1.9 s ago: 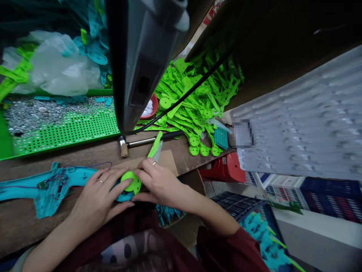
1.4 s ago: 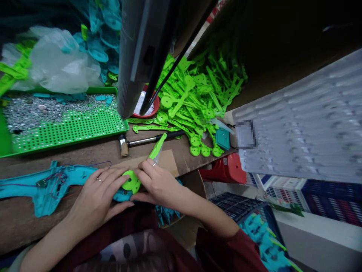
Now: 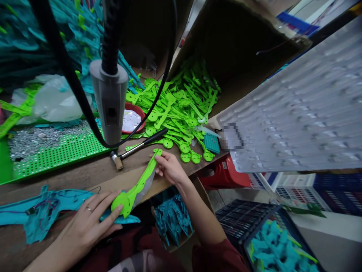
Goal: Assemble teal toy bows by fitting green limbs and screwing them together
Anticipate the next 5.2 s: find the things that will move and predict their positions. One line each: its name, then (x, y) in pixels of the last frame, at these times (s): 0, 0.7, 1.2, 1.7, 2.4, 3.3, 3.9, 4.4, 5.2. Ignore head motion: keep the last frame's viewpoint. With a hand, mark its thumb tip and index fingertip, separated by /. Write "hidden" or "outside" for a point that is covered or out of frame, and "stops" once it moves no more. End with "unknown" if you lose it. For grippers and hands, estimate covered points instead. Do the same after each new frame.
green bow limb with clear blade: (140, 184) (143, 186) (144, 187) (144, 184) (125, 191) (124, 185) (124, 182) (125, 181) (127, 177)
gray electric screwdriver: (111, 102) (111, 102) (111, 102) (111, 102) (110, 79) (107, 100) (138, 83) (173, 134) (119, 92)
teal bow half with wires: (42, 212) (40, 214) (44, 213) (45, 208) (29, 223) (22, 227) (18, 230) (26, 219) (28, 226)
left hand: (117, 222)/(122, 209) (142, 195)/(141, 197) (137, 202)/(136, 204) (138, 196)/(135, 203) (85, 161)/(90, 158) unknown
right hand: (155, 156)/(151, 157) (159, 156)/(156, 162) (162, 158)/(158, 163) (142, 181)/(140, 186) (63, 106)/(69, 94) (65, 110)/(70, 103) (89, 101)/(95, 95) (143, 137)/(148, 128) (74, 102)/(84, 95)

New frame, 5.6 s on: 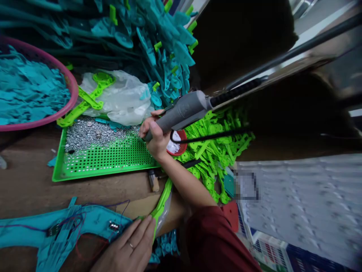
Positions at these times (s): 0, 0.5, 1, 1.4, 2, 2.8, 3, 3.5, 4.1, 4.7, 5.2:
green bow limb with clear blade: (161, 206) (163, 214) (162, 216) (162, 214) (161, 217) (168, 223) (164, 221) (162, 234) outside outside outside
gray electric screwdriver: (177, 116) (268, 246) (238, 241) (179, 121) (188, 124) (222, 249) hidden hidden (246, 140) stops
teal bow half with wires: (61, 233) (63, 234) (65, 233) (69, 234) (69, 234) (71, 232) (65, 236) (65, 239) (61, 246) (74, 264) (80, 255)
left hand: (148, 249)/(155, 232) (140, 260)/(156, 235) (142, 259)/(156, 236) (145, 254)/(157, 231) (140, 251)/(152, 230) (139, 253)/(152, 233) (140, 253)/(152, 232) (146, 263)/(151, 237) (37, 255)/(65, 240) outside (81, 260)/(86, 242)
right hand: (150, 120)/(153, 113) (216, 225)/(217, 203) (203, 238)/(192, 203) (150, 126)/(156, 114) (159, 130)/(165, 118) unknown

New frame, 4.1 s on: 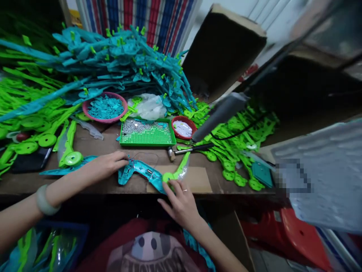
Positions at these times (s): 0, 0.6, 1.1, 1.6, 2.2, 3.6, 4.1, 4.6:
green bow limb with clear blade: (180, 169) (186, 164) stops
teal bow half with wires: (128, 168) (135, 169) (136, 173) (138, 172) (136, 170) (133, 167) stops
left hand: (121, 165)/(129, 167) (131, 183)/(141, 180) (138, 165)/(138, 163) (138, 168)/(135, 160) (137, 177)/(139, 175) (138, 169)/(141, 169) (141, 178)/(137, 174) (137, 172)/(136, 162)
right hand: (164, 198)/(165, 185) (158, 172)/(157, 158) (146, 167)/(145, 170) (143, 163)/(140, 163) (143, 166)/(139, 167) (141, 165)/(138, 164) (140, 160)/(140, 163) (143, 158)/(140, 161)

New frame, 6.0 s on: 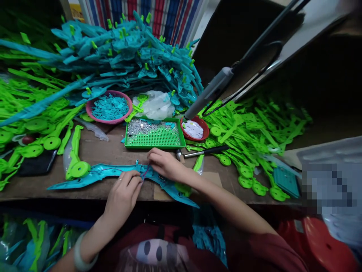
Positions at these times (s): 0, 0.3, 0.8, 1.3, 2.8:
left hand: (140, 183)/(143, 183) (141, 181)/(146, 180) (137, 188)/(142, 185) (135, 189)/(142, 182) (142, 191)/(145, 182)
right hand: (152, 164)/(150, 167) (152, 163)/(151, 163) (147, 168)/(149, 171) (147, 171)/(147, 172) (170, 166)/(162, 165)

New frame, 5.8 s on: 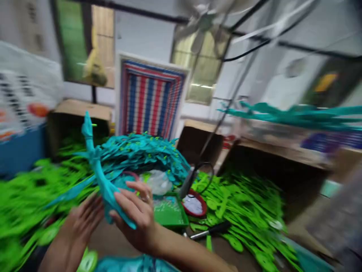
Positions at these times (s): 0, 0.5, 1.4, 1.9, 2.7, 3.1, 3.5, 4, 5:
green bow limb with clear blade: (209, 244) (209, 244) (209, 244) (209, 244) (209, 244) outside (198, 270) (203, 265) (202, 264)
teal bow cover half: (103, 181) (81, 203) outside outside (149, 271) (157, 271) (149, 271) (161, 265) (165, 268)
left hand: (99, 203)/(109, 191) outside/(65, 245) (62, 244)/(68, 223) outside outside outside/(161, 270) outside/(161, 270) outside outside/(162, 266)
right hand: (111, 211)/(109, 194) outside outside/(132, 260) outside/(155, 252) outside outside outside/(213, 270) outside outside

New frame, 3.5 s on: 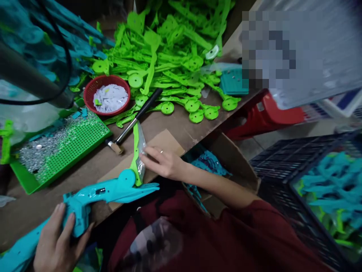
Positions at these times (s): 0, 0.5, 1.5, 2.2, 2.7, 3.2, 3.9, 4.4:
green bow limb with clear blade: (137, 154) (137, 153) (138, 150) (140, 141) (142, 138) (143, 144) (144, 149) (147, 142)
teal bow cover half: (76, 210) (81, 203) (81, 207) (70, 226) (72, 220) (68, 223) (84, 201) (83, 198)
left hand: (86, 224)/(76, 213) (76, 247)/(72, 219) (87, 219)/(75, 210) (131, 201)/(128, 183) (131, 200)/(126, 185) (131, 194)/(128, 180) (128, 194)/(132, 179) (132, 192)/(134, 177)
right hand: (148, 164)/(139, 158) (146, 179)/(133, 184) (138, 188)/(136, 189) (134, 209)/(137, 193) (145, 185)/(134, 178) (141, 143)/(130, 142) (151, 177)/(143, 179) (149, 166)/(139, 162)

